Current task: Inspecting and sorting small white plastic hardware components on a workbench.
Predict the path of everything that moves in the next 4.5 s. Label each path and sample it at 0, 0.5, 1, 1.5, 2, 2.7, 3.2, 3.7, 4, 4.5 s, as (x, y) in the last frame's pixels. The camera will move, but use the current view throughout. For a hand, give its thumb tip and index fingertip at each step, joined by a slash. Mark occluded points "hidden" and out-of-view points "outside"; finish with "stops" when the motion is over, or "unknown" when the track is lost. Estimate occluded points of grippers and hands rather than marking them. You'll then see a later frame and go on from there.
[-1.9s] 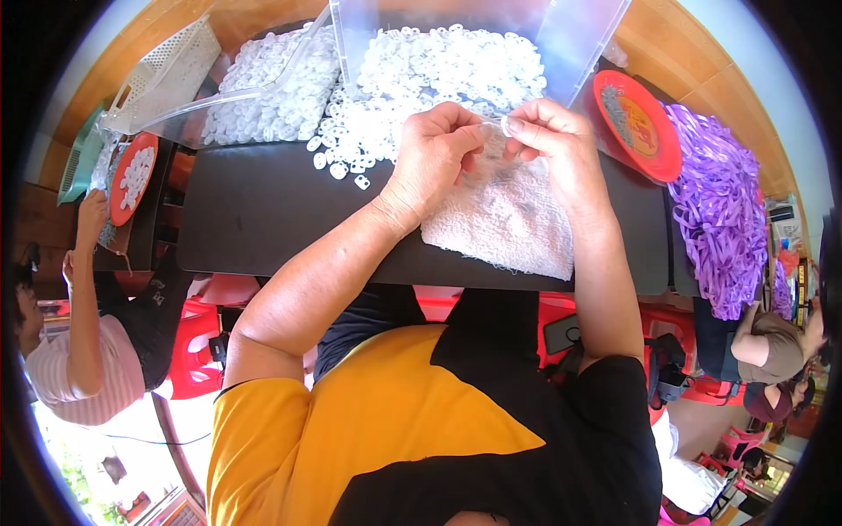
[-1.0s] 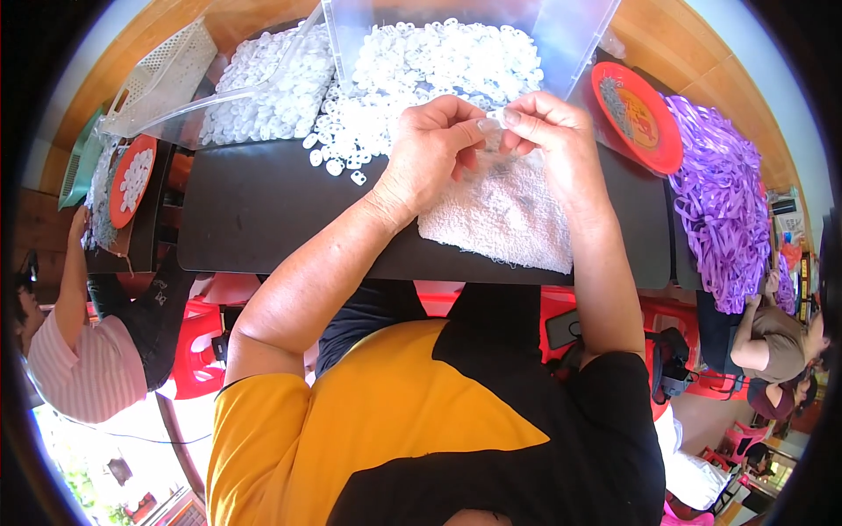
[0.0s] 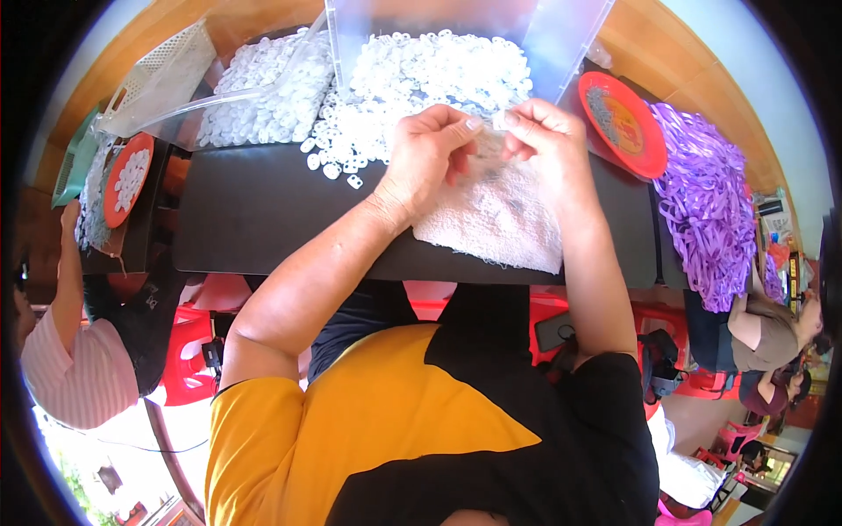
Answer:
small white plastic buckle: (479, 122) (471, 127) (473, 130) (482, 139) (519, 164) (506, 140) hidden hidden hidden hidden
left hand: (474, 122)/(475, 133) (473, 128)/(472, 138) (475, 134)/(473, 145) (483, 141)/(480, 148) (511, 182)/(523, 155) (510, 159)/(494, 138) (269, 39)/(251, 23) (258, 58)/(249, 46) (301, 66)/(284, 45) (266, 87)/(282, 69)
right hand: (509, 118)/(506, 127) (555, 169)/(557, 165) (554, 173)/(555, 168) (560, 164)/(566, 169) (528, 159)/(523, 169) (537, 106)/(527, 121) (520, 105)/(517, 115) (523, 118)/(523, 123) (526, 126)/(523, 128) (528, 130)/(525, 134)

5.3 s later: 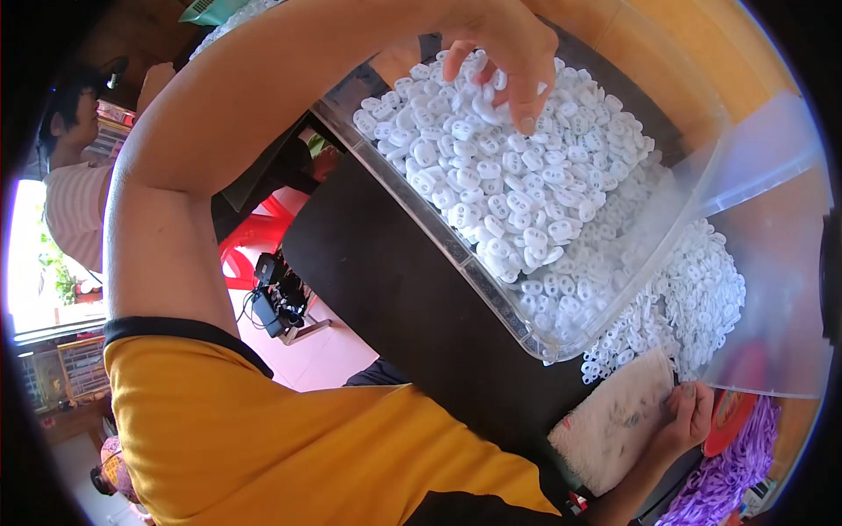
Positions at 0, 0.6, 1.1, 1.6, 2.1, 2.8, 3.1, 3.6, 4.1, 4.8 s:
left hand: (525, 129)/(525, 121) (572, 96)/(581, 76) (540, 93)/(538, 67) (533, 178)/(499, 162) (560, 102)/(538, 83) (580, 96)/(574, 68) (581, 142)/(580, 115) (562, 232)/(565, 225) (598, 120)/(587, 107) (585, 71)/(578, 57)

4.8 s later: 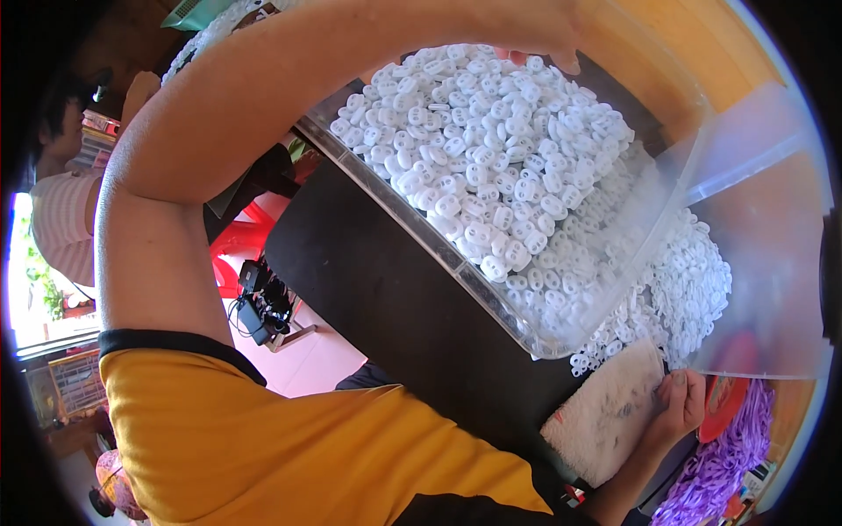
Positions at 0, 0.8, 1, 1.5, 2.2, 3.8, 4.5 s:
clear plastic tub of white parts: (487, 147) (487, 147) (487, 147) (435, 178) (396, 227) (400, 233) (404, 225)
left hand: (567, 68)/(560, 55) (579, 64)/(571, 41) (469, 209)/(481, 154) (428, 302)/(397, 299) (405, 349)/(384, 360) (414, 388)/(385, 377) (419, 390)/(387, 378)
right hand: (681, 376)/(676, 374) (671, 364)/(670, 362) (670, 365)/(670, 363) (669, 357)/(667, 356) (673, 358)/(671, 356) stops

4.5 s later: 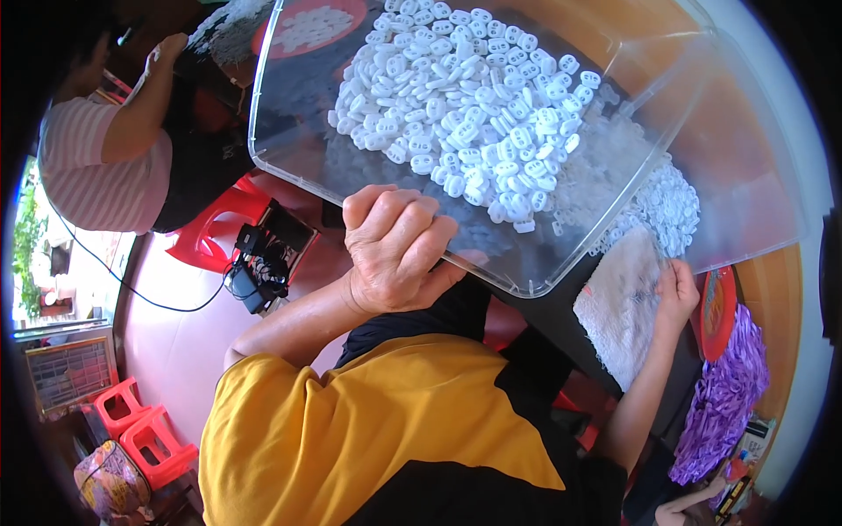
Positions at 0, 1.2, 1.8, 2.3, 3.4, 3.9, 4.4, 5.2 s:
clear plastic tub of white parts: (463, 105) (471, 106) (474, 103) (475, 101) (474, 99) (468, 105) (496, 89) (493, 73)
left hand: (470, 254)/(451, 225) (476, 256)/(454, 224) (471, 255)/(454, 227) (474, 255)/(454, 225) (468, 236)/(459, 218) (466, 218)/(463, 204) (495, 161)/(509, 108) (504, 109)/(459, 70)

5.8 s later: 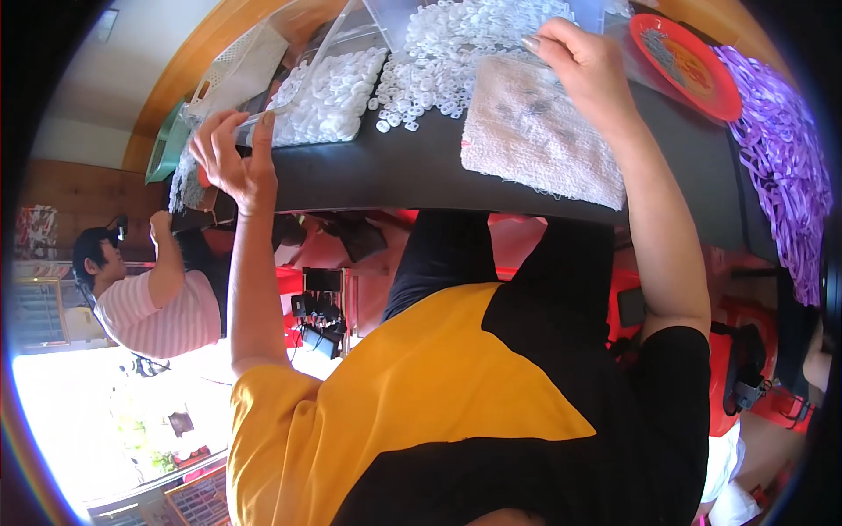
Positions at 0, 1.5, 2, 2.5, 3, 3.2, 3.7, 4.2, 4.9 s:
left hand: (277, 116)/(254, 115) (516, 92)/(516, 96) (515, 56)/(525, 68) (513, 57)/(522, 66) (524, 440)/(670, 455) outside outside (509, 374)/(529, 359) (507, 171)/(509, 156)
right hand: (533, 43)/(542, 45) (544, 42)/(552, 42) (531, 60)/(523, 55) (536, 58)/(532, 55) (546, 55)/(541, 47) (543, 55)/(538, 50) (537, 50)/(536, 46) (537, 53)/(539, 48) (531, 84)/(524, 77)

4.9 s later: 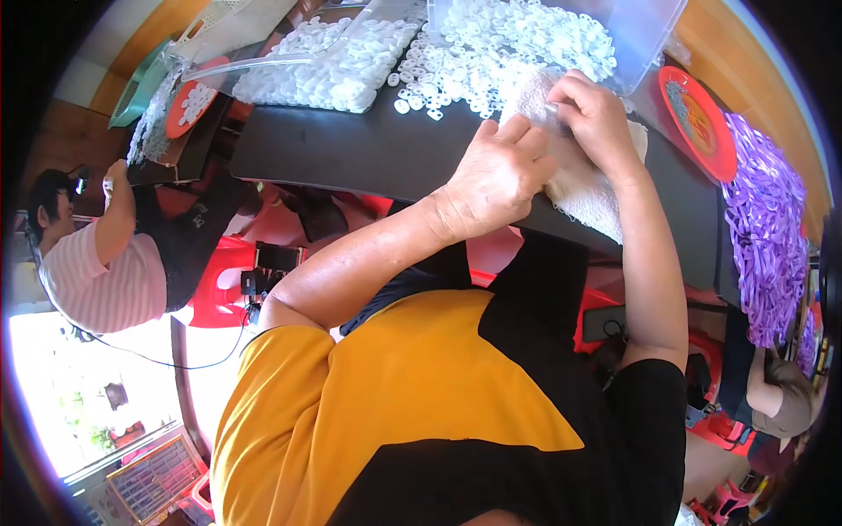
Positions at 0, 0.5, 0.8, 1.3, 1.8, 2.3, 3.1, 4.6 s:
small white plastic buckle: (435, 114) (438, 114) (440, 110) (502, 68) (568, 51) (556, 66) (559, 71) (555, 73)
left hand: (525, 184)/(533, 172) (429, 124)/(419, 117) (440, 113)/(431, 107) (503, 70)/(502, 76) (564, 53)/(562, 50) (547, 65)/(547, 63) (550, 69)/(551, 71) (555, 77)/(553, 83)
right hand: (564, 105)/(560, 97) (564, 108)/(562, 102) (565, 105)/(562, 100) (575, 77)/(572, 73) (578, 48)/(575, 49) (567, 65)/(563, 63) (567, 69)/(563, 66) (564, 75)/(561, 75)

